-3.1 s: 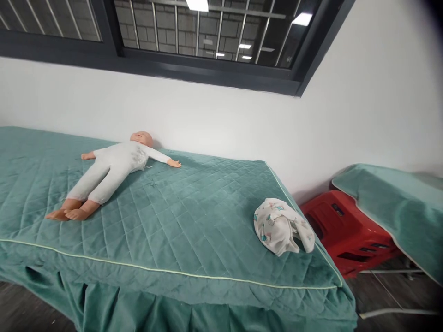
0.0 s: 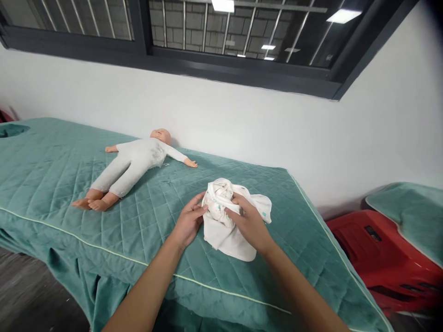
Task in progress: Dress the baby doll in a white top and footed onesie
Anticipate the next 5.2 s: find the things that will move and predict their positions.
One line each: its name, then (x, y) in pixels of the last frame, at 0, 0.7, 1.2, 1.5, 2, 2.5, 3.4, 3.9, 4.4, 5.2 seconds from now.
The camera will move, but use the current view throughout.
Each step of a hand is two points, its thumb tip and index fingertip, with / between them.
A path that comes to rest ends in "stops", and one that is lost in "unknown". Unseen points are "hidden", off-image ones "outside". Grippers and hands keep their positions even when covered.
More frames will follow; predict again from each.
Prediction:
white long-sleeved baby top: (225, 226) (228, 223) (231, 222) (230, 222) (229, 223) (230, 222) (232, 223) (230, 211) (240, 186) (224, 219)
printed footed baby pants: (246, 207) (307, 218) (302, 229) (287, 230) (282, 224) (321, 250) (326, 257) (331, 255) stops
left hand: (210, 205)/(210, 193) (206, 201)/(206, 198) (205, 200)/(206, 197) (206, 200)/(206, 197) (207, 202)/(206, 197) (207, 202)/(207, 197) (207, 203)/(207, 198) (242, 171)/(240, 181) (195, 151)/(202, 145) (216, 197)/(216, 193)
right hand: (227, 208)/(227, 207) (335, 204)/(314, 196) (326, 220)/(316, 208) (298, 227)/(294, 215) (290, 232)/(284, 216) (327, 262)/(326, 242) (334, 273)/(341, 241) (243, 185)/(241, 168) (296, 165)/(281, 162) (229, 200)/(236, 192)

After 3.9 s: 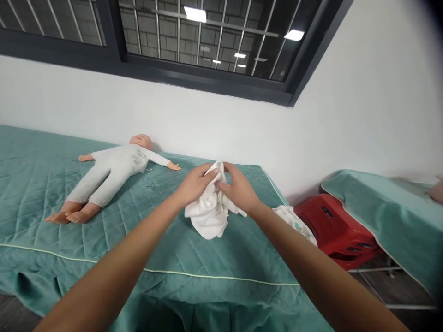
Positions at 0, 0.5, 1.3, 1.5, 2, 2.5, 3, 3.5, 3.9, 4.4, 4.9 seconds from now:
white long-sleeved baby top: (211, 205) (217, 182) (208, 214) (208, 214) (213, 196) (213, 194) (212, 194) (212, 192) (212, 194) (215, 197) (214, 198)
left hand: (218, 169)/(217, 178) (176, 155)/(182, 149) (200, 195)/(200, 192) (198, 190)/(195, 182) (205, 179)/(201, 171) (205, 177)/(200, 169) (206, 182)/(200, 175) (197, 202)/(193, 208) (165, 180)/(159, 175) (156, 170)/(160, 168) (161, 174)/(162, 172)
right hand: (221, 182)/(218, 167) (259, 161)/(249, 160) (212, 197)/(218, 189) (215, 192)/(224, 184) (220, 180)/(228, 173) (219, 179)/(227, 173) (217, 182)/(225, 177) (212, 211)/(216, 198) (198, 187)/(201, 179) (188, 188)/(195, 178) (182, 213)/(180, 198)

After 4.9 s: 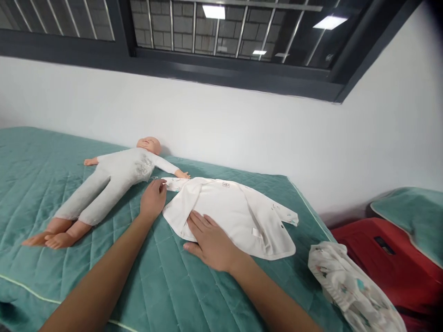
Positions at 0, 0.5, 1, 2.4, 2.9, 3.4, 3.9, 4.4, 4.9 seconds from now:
baby doll: (121, 170) (121, 170) (121, 170) (130, 161) (217, 193) (234, 208) (232, 213) (241, 217) (247, 219)
white long-sleeved baby top: (227, 216) (225, 216) (226, 216) (241, 219) (241, 219) (241, 219) (202, 218) (207, 220) (208, 221)
left hand: (165, 185)/(167, 182) (165, 186)/(168, 185) (166, 187)/(169, 186) (114, 151)/(122, 162) (205, 181)/(211, 182) (215, 190)/(217, 197) (197, 192)/(197, 190) (191, 184)/(190, 187) (184, 185)/(186, 187)
right hand: (185, 246)/(184, 221) (279, 203)/(291, 205) (292, 204)/(299, 200) unknown

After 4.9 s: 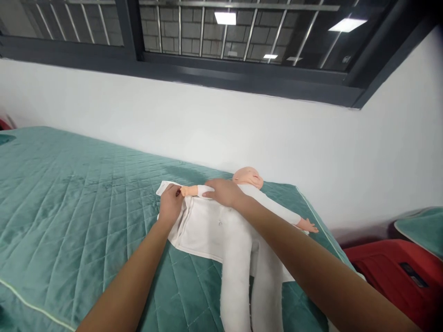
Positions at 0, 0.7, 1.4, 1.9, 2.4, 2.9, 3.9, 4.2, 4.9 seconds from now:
baby doll: (248, 232) (245, 232) (245, 233) (245, 231) (247, 228) (242, 224) (229, 222) stops
white long-sleeved baby top: (208, 229) (206, 228) (203, 229) (203, 226) (204, 225) (201, 223) (207, 200) (208, 211) (210, 199)
left hand: (182, 191)/(185, 193) (186, 191)/(188, 192) (198, 192)/(201, 195) (202, 194)/(200, 189) (205, 194)/(204, 193) (211, 181)/(211, 184) (239, 220)/(239, 213) (211, 248)/(208, 232) (229, 212)/(230, 203)
right hand: (204, 193)/(205, 188) (208, 193)/(212, 191) (206, 194)/(209, 187) (226, 187)/(227, 178) (278, 205)/(283, 205) (269, 202)/(276, 198) (249, 203)/(255, 193) stops

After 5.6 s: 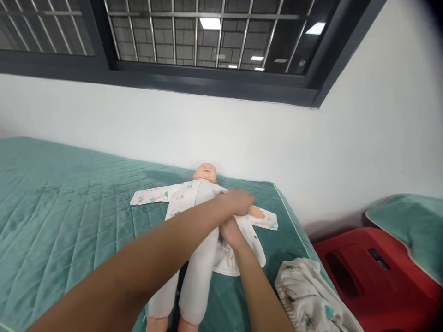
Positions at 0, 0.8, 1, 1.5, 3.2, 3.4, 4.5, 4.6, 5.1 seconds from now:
white long-sleeved baby top: (225, 244) (227, 241) (227, 242) hidden (223, 214) (216, 212) (191, 210) stops
left hand: (248, 209)/(250, 205) (241, 206)/(247, 203) (240, 205)/(246, 203) (242, 212)/(244, 208) unknown
right hand: (215, 208)/(213, 195) (243, 213)/(242, 218) (237, 215)/(244, 221) unknown

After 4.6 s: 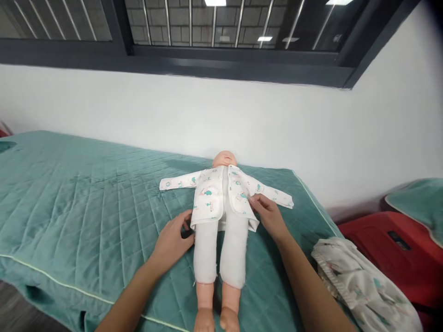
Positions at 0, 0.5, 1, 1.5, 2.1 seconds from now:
left hand: (194, 232)/(196, 213) (187, 227)/(190, 222) (186, 220)/(188, 216) (199, 191)/(201, 184) (196, 189)/(199, 185)
right hand: (250, 200)/(250, 208) (249, 227)/(251, 227) (263, 239)/(260, 224) (231, 171)/(236, 176) (232, 180)/(233, 182)

